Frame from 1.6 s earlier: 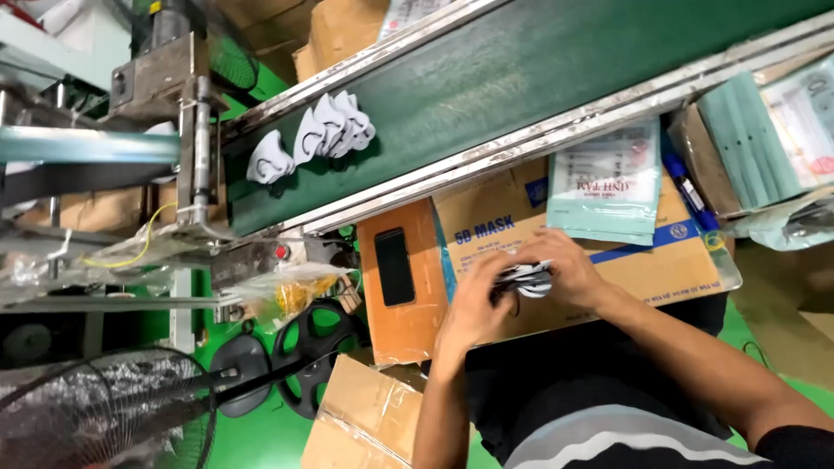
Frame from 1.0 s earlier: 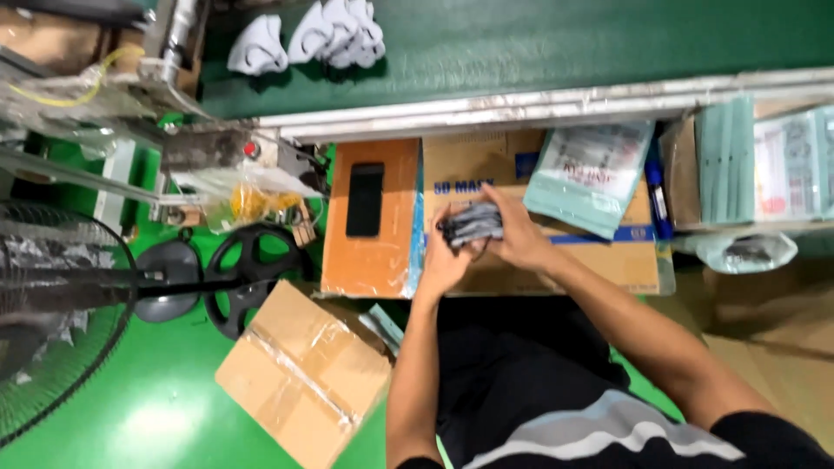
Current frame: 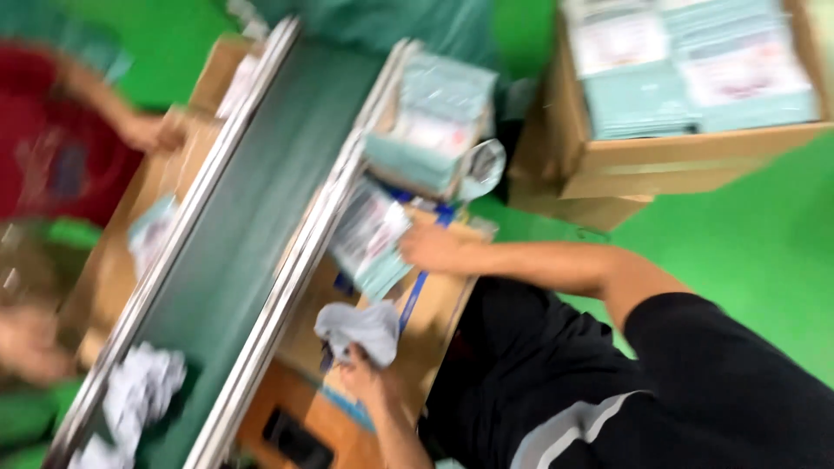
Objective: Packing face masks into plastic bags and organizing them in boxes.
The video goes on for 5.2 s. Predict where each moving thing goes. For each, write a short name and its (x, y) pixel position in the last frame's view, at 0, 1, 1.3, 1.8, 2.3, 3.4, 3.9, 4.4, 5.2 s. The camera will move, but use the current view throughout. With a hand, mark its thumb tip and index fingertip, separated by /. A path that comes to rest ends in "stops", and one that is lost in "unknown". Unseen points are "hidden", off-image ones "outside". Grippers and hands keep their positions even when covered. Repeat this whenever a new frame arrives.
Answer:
stack of light grey face masks: (358, 331) (405, 321) (408, 342) (406, 345) (392, 294) (442, 323) (442, 343) (430, 328) (553, 304)
teal and clear plastic mask bag: (369, 241) (373, 276) (359, 304) (348, 325) (379, 277) (432, 323) (442, 336) (427, 327) (530, 301)
left hand: (356, 342)/(355, 337) (406, 342)/(392, 328) (402, 349)/(386, 332) (384, 355)/(382, 344) (391, 328)/(395, 320) (418, 341)/(410, 337) (426, 355)/(420, 349) (424, 332)/(417, 328) unknown
right hand: (415, 259)/(415, 254) (403, 296)/(405, 292) (406, 322)/(408, 315) (390, 334)/(380, 323) (412, 312)/(408, 310) (425, 315)/(421, 308) (436, 338)/(430, 330) (432, 320)/(422, 316) (540, 280)/(536, 272)

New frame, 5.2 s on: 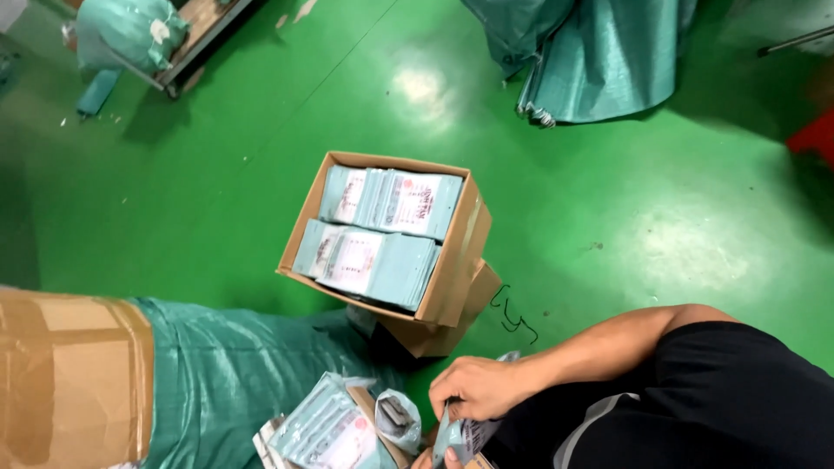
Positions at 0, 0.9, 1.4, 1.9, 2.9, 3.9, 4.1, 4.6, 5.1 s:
stack of light grey face masks: (480, 430) (490, 441) outside outside hidden hidden hidden hidden hidden
teal and clear plastic mask bag: (472, 427) (478, 445) outside outside hidden hidden hidden hidden hidden
right hand: (453, 424)/(445, 420) (442, 445)/(435, 436) outside outside outside outside outside outside outside

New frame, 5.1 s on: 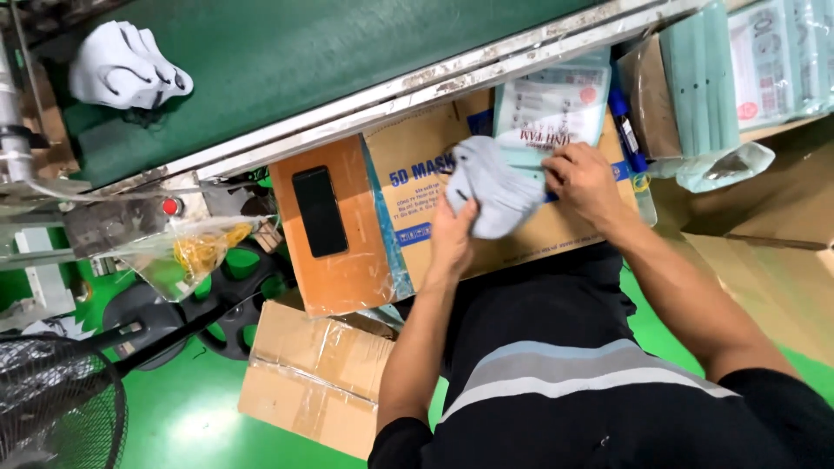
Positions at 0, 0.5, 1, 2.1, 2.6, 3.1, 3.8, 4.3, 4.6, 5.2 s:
stack of light grey face masks: (494, 186) (524, 209) (552, 214) (621, 293) (590, 283) (559, 283) (552, 286) (639, 252) (650, 258) outside
teal and clear plastic mask bag: (550, 115) (523, 133) (541, 138) (546, 231) (527, 242) (524, 240) (529, 244) (543, 217) (550, 219) outside
left hand: (475, 202)/(472, 179) (505, 203)/(500, 191) (505, 207)/(498, 182) (521, 224)/(505, 186) (495, 224)/(495, 217) (488, 229)/(490, 219) (481, 234)/(481, 224) (466, 218)/(459, 216) (477, 219)/(471, 211) (491, 257)/(474, 215)
right hand: (552, 176)/(546, 164) (542, 168)/(549, 164) (546, 184)/(540, 156) (528, 196)/(528, 185) (517, 215)/(514, 205) (524, 213)/(517, 201) (529, 207)/(522, 196) (533, 174)/(528, 165) (528, 182)/(522, 173) outside

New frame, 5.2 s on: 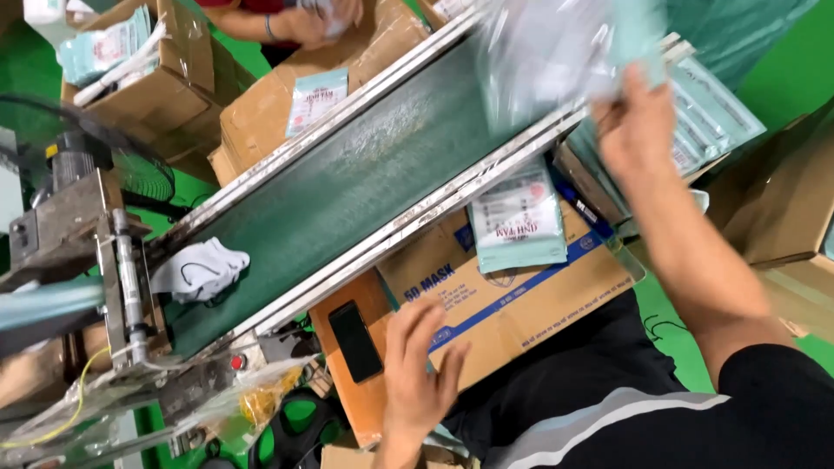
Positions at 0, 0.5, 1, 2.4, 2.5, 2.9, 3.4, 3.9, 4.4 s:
stack of light grey face masks: (202, 270) (202, 270) (202, 270) (202, 270) (202, 270) (263, 205) (438, 300) (442, 316) (440, 298)
left hand: (463, 338)/(435, 308) (599, 299)/(606, 298) (417, 271)/(418, 283) (405, 256)/(390, 251) (359, 234)/(322, 222) (282, 208)/(268, 190) (443, 297)/(449, 279) (466, 328)/(418, 292) (443, 312)/(425, 297)
right hand: (616, 79)/(614, 72) (501, 271)/(491, 258) (492, 308)/(480, 297) (495, 311)/(485, 305) (496, 313)/(486, 306) (497, 316)/(487, 309) (479, 301)/(478, 262) (470, 315)/(447, 264) (484, 314)/(470, 279)

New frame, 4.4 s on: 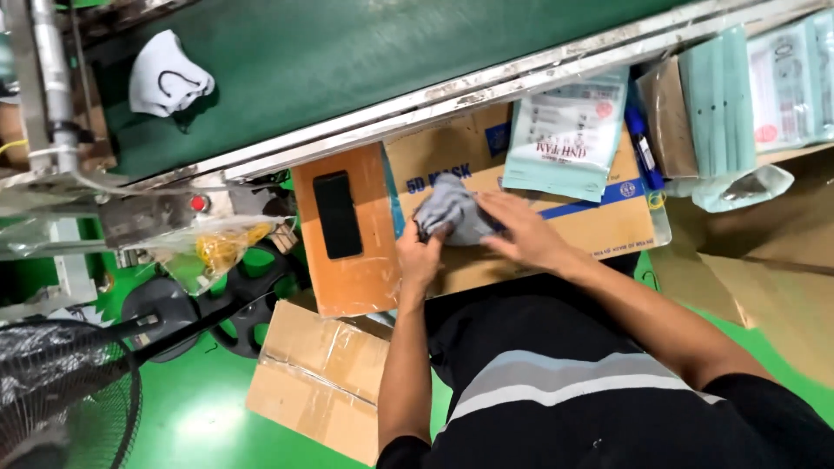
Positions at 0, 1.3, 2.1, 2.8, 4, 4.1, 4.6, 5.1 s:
stack of light grey face masks: (452, 211) (549, 219) (524, 172) hidden (574, 256) (573, 259) (577, 264) (655, 64)
teal and clear plastic mask bag: (567, 137) (544, 162) (517, 148) (536, 218) (543, 248) (542, 250) (546, 254) (572, 70)
left hand: (444, 225)/(428, 204) (513, 220)/(507, 199) (473, 202)/(479, 193) (497, 230)/(499, 213) (497, 239)/(503, 231) (496, 240)/(500, 234) (488, 243)/(490, 236) (396, 226)/(393, 236)
right hand: (489, 239)/(488, 198) (556, 206)/(578, 188) (506, 201)/(502, 185) (525, 223)/(532, 189) (530, 234)/(532, 228) (533, 235)/(535, 227) (538, 231)/(536, 226) (622, 57)/(618, 40)

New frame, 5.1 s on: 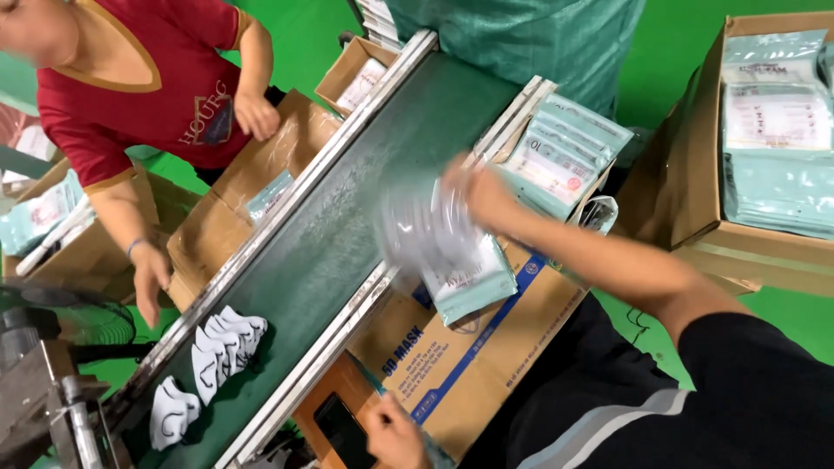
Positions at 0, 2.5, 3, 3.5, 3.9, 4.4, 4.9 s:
stack of light grey face masks: hidden (160, 375) (160, 375) (160, 375) (219, 325) (284, 346) (387, 385)
right hand: (460, 199)/(452, 191) (466, 364)/(466, 359) (473, 373)/(471, 368) (486, 352)/(477, 347) (491, 353)/(482, 347) (476, 346)/(462, 323) (467, 337)/(447, 314)

